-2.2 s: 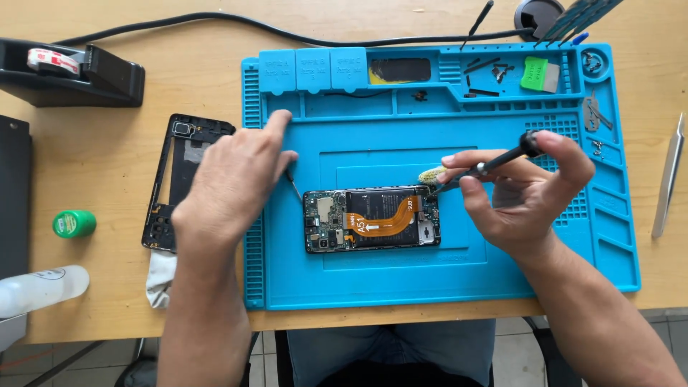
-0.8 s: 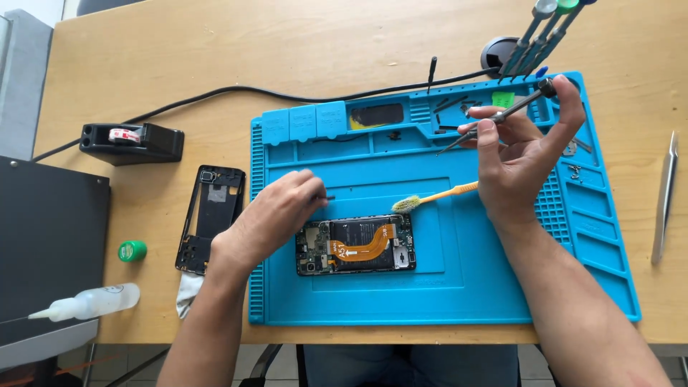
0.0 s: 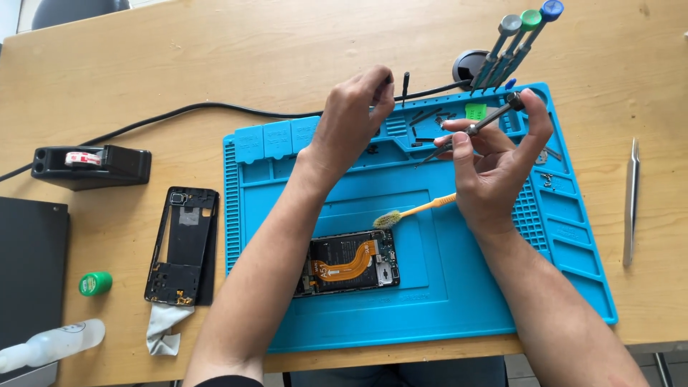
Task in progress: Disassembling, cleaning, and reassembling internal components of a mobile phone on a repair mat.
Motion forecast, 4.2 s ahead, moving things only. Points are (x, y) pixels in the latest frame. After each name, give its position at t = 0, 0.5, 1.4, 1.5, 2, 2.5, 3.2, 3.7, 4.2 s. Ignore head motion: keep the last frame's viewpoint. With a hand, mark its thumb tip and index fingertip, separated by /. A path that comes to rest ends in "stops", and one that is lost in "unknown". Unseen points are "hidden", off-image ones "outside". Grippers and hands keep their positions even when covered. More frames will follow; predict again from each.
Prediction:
opened phone with orange flex cable: (344, 263) (344, 263) (344, 263) (344, 263) (340, 262) (347, 230) (343, 235) stops
gray precision screwdriver with black cap: (475, 128) (477, 131) (466, 130) (466, 130) (470, 131) (494, 134) (489, 129) (483, 129) (475, 134)
yellow toothbrush: (437, 203) (437, 203) (437, 203) (437, 203) (437, 203) (432, 167) (450, 157) (449, 160) (444, 155)
left hand: (393, 89)/(394, 87) (347, 196)/(342, 181) (315, 193)/(315, 195) (300, 187)/(300, 185) (351, 294)/(354, 232) (368, 242)/(368, 190) (422, 173)/(413, 156) (423, 165)/(418, 163) (402, 183)/(398, 142)
right hand: (459, 131)/(513, 97) (462, 134)/(519, 97) (462, 129)/(512, 97) (463, 128)/(512, 98) (469, 128)/(522, 99) (490, 127)/(562, 107) (489, 124)/(557, 98) (477, 125)/(539, 97) (469, 132)/(538, 107)

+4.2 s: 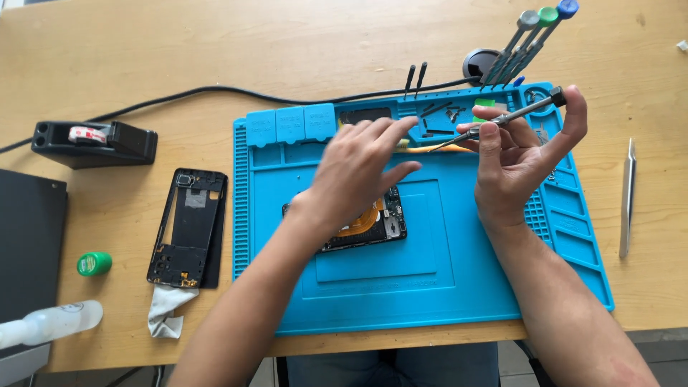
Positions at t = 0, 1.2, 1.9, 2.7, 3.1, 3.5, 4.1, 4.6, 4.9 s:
opened phone with orange flex cable: (355, 221) (343, 215) stops
gray precision screwdriver with black cap: (497, 121) (416, 189) (422, 185) (417, 190) (417, 192) (416, 191) (425, 180) (419, 193) (413, 195)
left hand: (417, 171)/(417, 130) (364, 243)/(378, 210) (374, 217)/(368, 207) (372, 215)/(365, 215) (372, 215)/(364, 215) (369, 211)/(362, 216) (380, 231)/(376, 211) (372, 223)/(376, 208) (373, 226)/(377, 206)
right hand: (490, 120)/(562, 95) (402, 205)/(434, 185) (409, 196)/(453, 171) (408, 198)/(454, 174) (406, 200)/(453, 177) (406, 199)/(453, 178) (414, 191)/(455, 169) (407, 203)/(442, 188) (400, 206)/(432, 190)

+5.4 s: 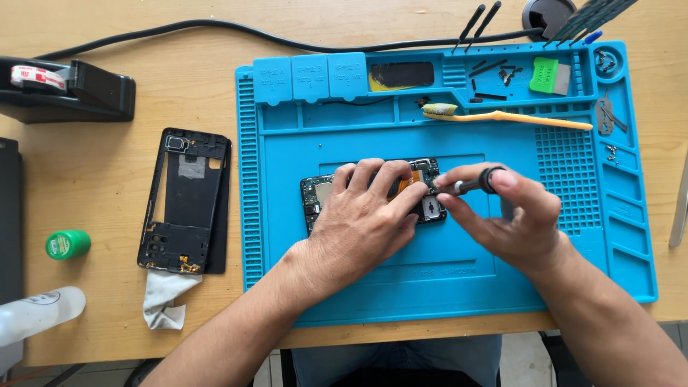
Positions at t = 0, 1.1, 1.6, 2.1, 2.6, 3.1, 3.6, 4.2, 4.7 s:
opened phone with orange flex cable: (373, 197) (372, 201) (372, 201) (368, 203) (377, 211) (378, 200) (376, 201) stops
gray precision screwdriver with black cap: (466, 186) (457, 179) (459, 179) (431, 164) (464, 180) (468, 170) (463, 176) (463, 178) (458, 180)
left hand: (412, 206)/(419, 188) (272, 109)/(275, 107) (317, 188)/(301, 172) (312, 208)/(306, 179) (333, 194)/(328, 151) (379, 241)/(376, 163) (371, 197)/(375, 161) (352, 161)/(363, 156) (352, 204)/(364, 163)
right hand: (444, 201)/(497, 176) (454, 188)/(482, 166) (450, 187)/(465, 162) (429, 187)/(446, 140) (445, 190)/(492, 156) (452, 184)/(501, 153) (455, 186)/(496, 160) (447, 190)/(497, 147) (450, 193)/(492, 168)

